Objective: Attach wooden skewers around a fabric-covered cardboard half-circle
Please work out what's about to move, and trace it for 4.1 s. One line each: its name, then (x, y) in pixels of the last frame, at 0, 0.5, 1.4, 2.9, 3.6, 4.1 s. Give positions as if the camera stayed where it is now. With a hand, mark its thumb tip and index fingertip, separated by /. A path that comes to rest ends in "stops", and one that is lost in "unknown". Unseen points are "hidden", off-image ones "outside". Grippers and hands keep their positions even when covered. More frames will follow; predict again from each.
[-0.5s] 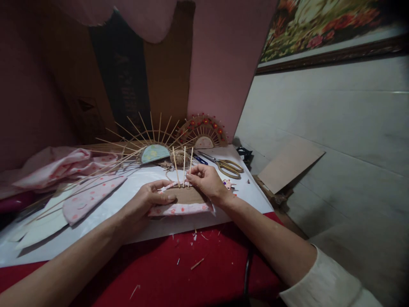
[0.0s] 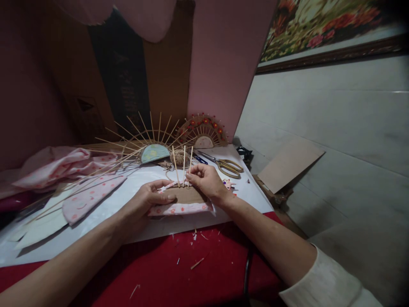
pink fabric-covered cardboard half-circle with three skewers: (182, 199) (182, 198) (182, 198) (182, 198) (177, 188) (169, 182)
left hand: (178, 199)/(176, 188) (177, 198)/(176, 186) (178, 198)/(176, 187) (178, 198)/(175, 186) (174, 189)/(170, 178) (165, 184)/(165, 172)
right hand: (186, 176)/(188, 176) (186, 175)/(188, 177) (186, 175)/(188, 176) (186, 175)/(188, 176) (201, 151)/(190, 167) (194, 161)/(184, 173)

